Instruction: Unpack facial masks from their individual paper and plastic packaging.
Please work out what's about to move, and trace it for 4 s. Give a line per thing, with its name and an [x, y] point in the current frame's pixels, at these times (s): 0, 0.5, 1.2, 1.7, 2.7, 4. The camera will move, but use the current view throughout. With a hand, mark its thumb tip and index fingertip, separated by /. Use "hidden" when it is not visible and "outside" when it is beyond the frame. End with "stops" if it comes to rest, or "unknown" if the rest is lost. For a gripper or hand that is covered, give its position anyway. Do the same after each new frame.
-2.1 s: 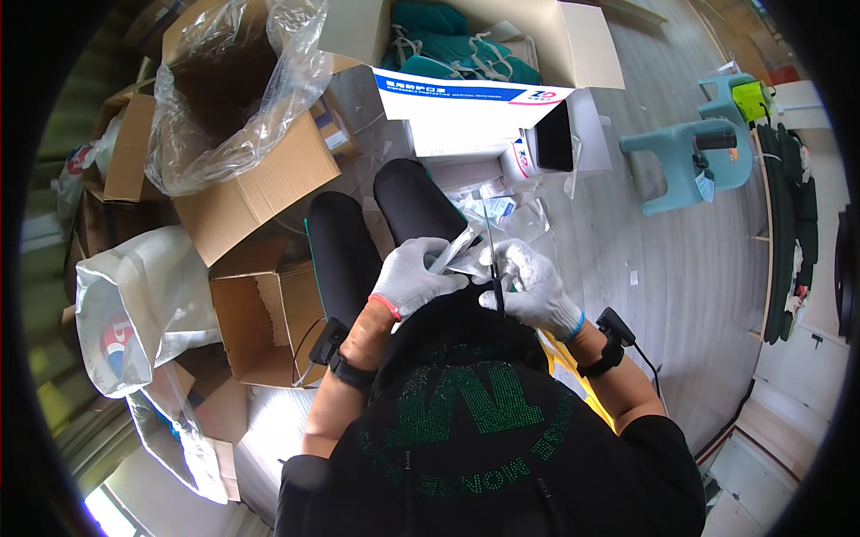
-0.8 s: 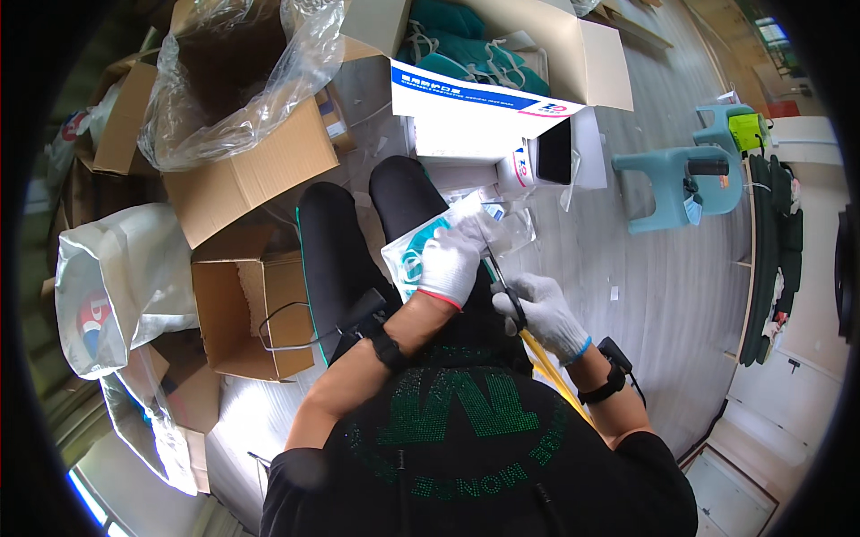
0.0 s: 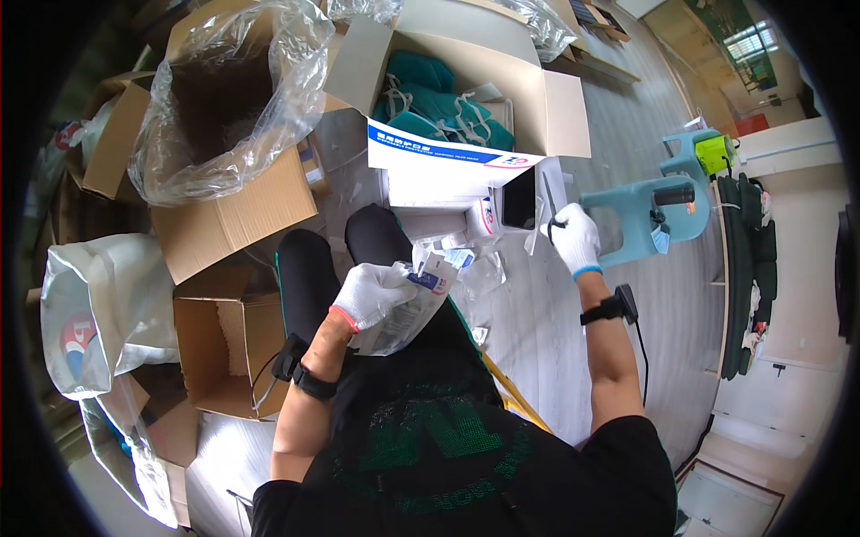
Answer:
bunch of paper and plastic mask packets: [407, 306] [411, 302] [433, 290] [437, 254] [491, 68] [493, 53]
white and blue cardboard mask box: [454, 124] [454, 124] [454, 124] [454, 124] [463, 106] [456, 111]
left hand: [409, 294]/[404, 288] [414, 290]/[413, 282] [456, 331]/[447, 333] [371, 217]/[371, 218] [393, 57]/[390, 76] [469, 183]/[450, 178]
right hand: [548, 229]/[560, 220] [491, 238]/[493, 220] [422, 252]/[431, 247] [538, 179]/[531, 173] [570, 86]/[571, 75] [562, 42]/[557, 43]

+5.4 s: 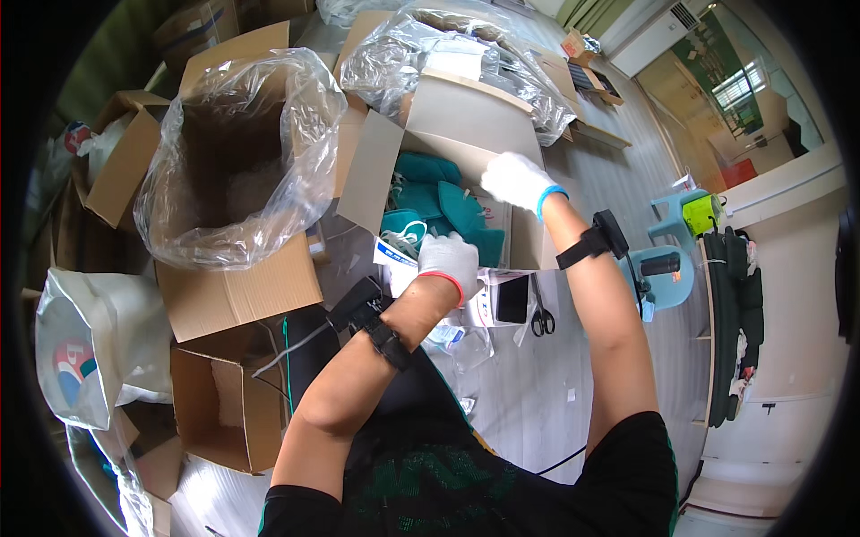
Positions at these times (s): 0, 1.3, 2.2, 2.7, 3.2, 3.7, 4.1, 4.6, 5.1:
bunch of paper and plastic mask packets: [494, 215] [496, 232] [484, 315] [447, 398] [412, 410] [394, 414] [407, 349] [391, 410] [451, 402]
left hand: [476, 287]/[461, 264] [462, 292]/[459, 288] [452, 316]/[444, 278] [395, 412]/[413, 394] [390, 426]/[380, 387] [370, 412]/[372, 394] [288, 354]/[323, 338] [430, 412]/[419, 392] [443, 415]/[433, 399]
right hand: [486, 184]/[486, 186] [498, 231]/[499, 221] [527, 293]/[531, 257] [501, 350]/[490, 313] [481, 378]/[466, 365] [452, 393]/[452, 396] [460, 336]/[474, 334] [462, 385]/[454, 375] [460, 396]/[460, 373]

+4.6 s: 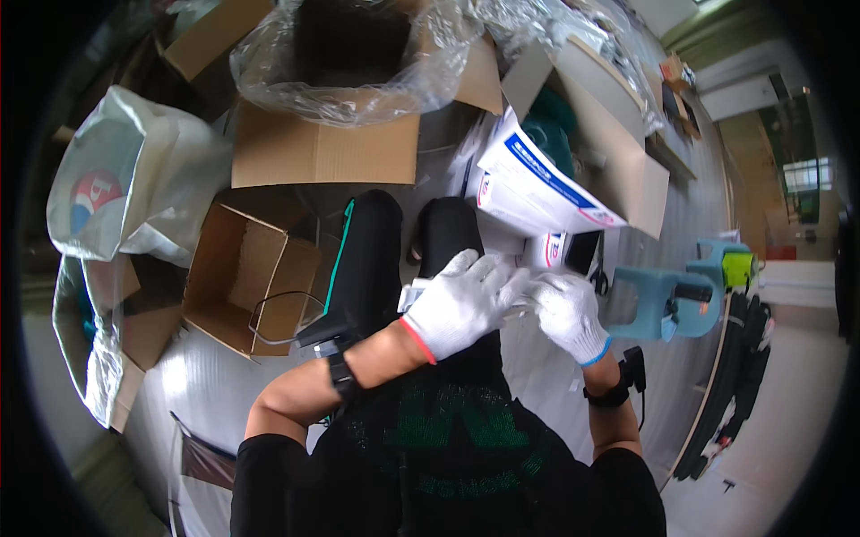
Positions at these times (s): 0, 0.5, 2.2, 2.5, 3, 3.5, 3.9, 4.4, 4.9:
black-handled scissors: [601, 274] [601, 274] [517, 323] [513, 328] [510, 340] [601, 267] [593, 266] [601, 268] [601, 268]
bunch of paper and plastic mask packets: [470, 295] [502, 321] [455, 285] [457, 284] [460, 269] [453, 271] [454, 286] [471, 300] [491, 302]
left hand: [502, 313]/[501, 286] [495, 333]/[493, 312] [476, 297]/[485, 276] [478, 297]/[483, 281] [481, 273]/[486, 266] [457, 277]/[465, 265] [461, 287]/[472, 275] [506, 274]/[487, 271] [506, 335]/[507, 331]
right hand: [533, 300]/[530, 287] [514, 320]/[519, 299] [516, 336]/[499, 335] [511, 339]/[498, 334] [507, 358]/[511, 332] [595, 272]/[607, 275] [597, 266]/[597, 267] [517, 260]/[511, 257] [494, 255]/[491, 257]

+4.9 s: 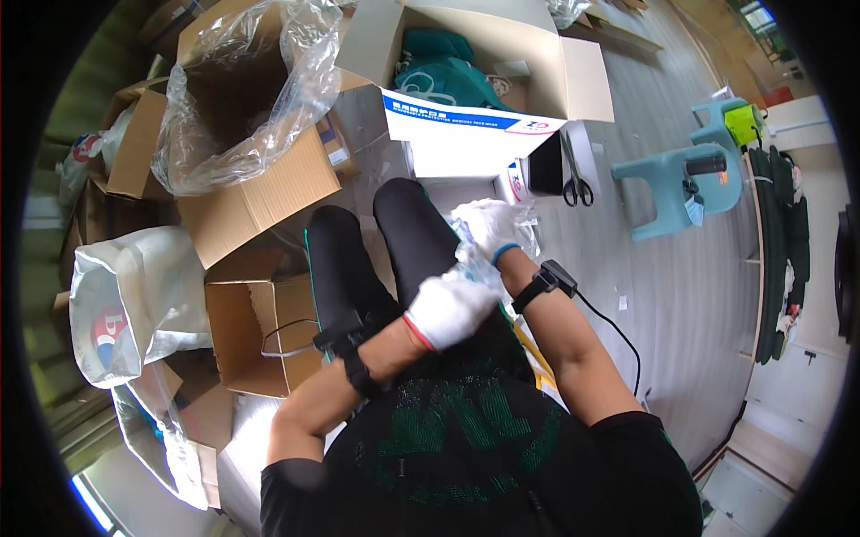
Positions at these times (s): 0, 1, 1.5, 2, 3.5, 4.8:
bunch of paper and plastic mask packets: [470, 264] [480, 83] [499, 54] [532, 38] outside outside
white and blue cardboard mask box: [473, 91] [473, 91] [469, 68] [470, 76] [473, 74] [483, 75]
left hand: [484, 298]/[485, 293] [428, 40]/[445, 55] [418, 54]/[432, 76] [475, 105]/[465, 103] [481, 158]/[477, 155] [475, 122]/[459, 125]
right hand: [457, 215]/[457, 218] [545, 78]/[559, 42] [558, 57]/[556, 57] [618, 42]/[612, 30] outside [790, 376]/[808, 373]

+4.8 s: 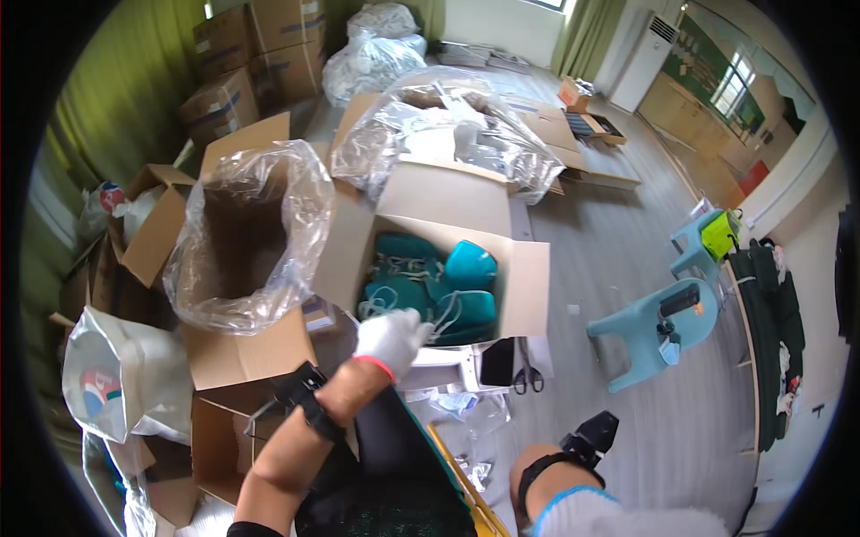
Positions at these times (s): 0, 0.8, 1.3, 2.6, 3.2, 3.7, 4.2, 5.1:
teal folded face mask: [470, 264] [472, 267] [432, 228] [403, 276] [358, 352] [323, 377] [281, 366] [342, 345]
left hand: [427, 331]/[415, 331] [464, 267]/[456, 259] [374, 246]/[386, 229] [387, 287]/[389, 270] [363, 357]/[360, 338] [356, 369]/[356, 366] [310, 357]/[325, 364] [327, 342]/[327, 383]
right hand: outside outside outside [468, 315]/[432, 301] [385, 393]/[380, 406] [378, 375]/[369, 391] [338, 283]/[340, 298] [331, 290]/[330, 281]

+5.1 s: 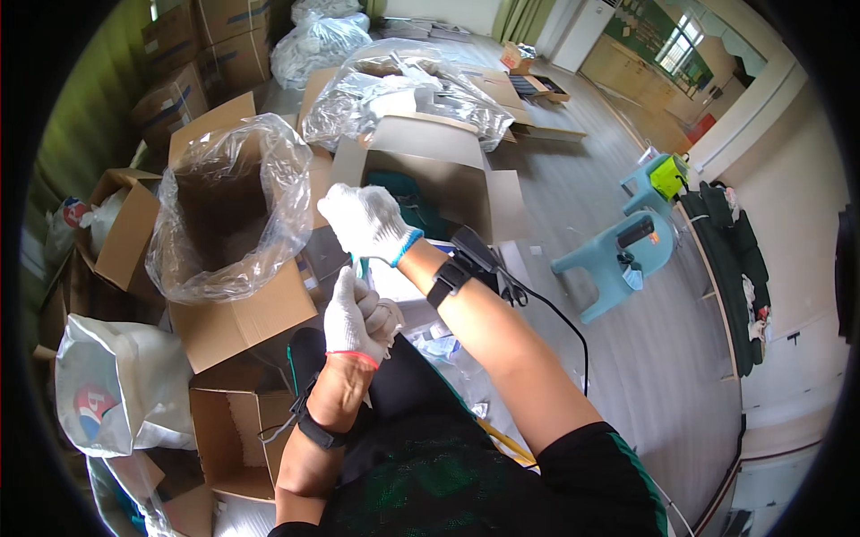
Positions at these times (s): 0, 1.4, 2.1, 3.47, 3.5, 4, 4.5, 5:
teal folded face mask: [359, 262] [325, 255] [318, 270] [288, 318] [288, 319] [297, 359] [309, 406] [291, 364]
teal folded face mask: hidden hidden [306, 308] [370, 361] [369, 360] [335, 345] [325, 311] [365, 387]
left hand: [343, 263]/[348, 301] [345, 278]/[361, 281] [336, 318]/[326, 328] [335, 330]/[325, 314] [332, 326]/[317, 309] [336, 364]/[334, 364] [346, 408]/[341, 404] [331, 379]/[336, 380]
right hand: [336, 222]/[334, 214] [385, 298]/[368, 276] [386, 289]/[390, 253] [332, 325]/[341, 336] [327, 321]/[334, 340] [316, 313]/[326, 317] [316, 289]/[327, 296] [332, 375]/[305, 360]

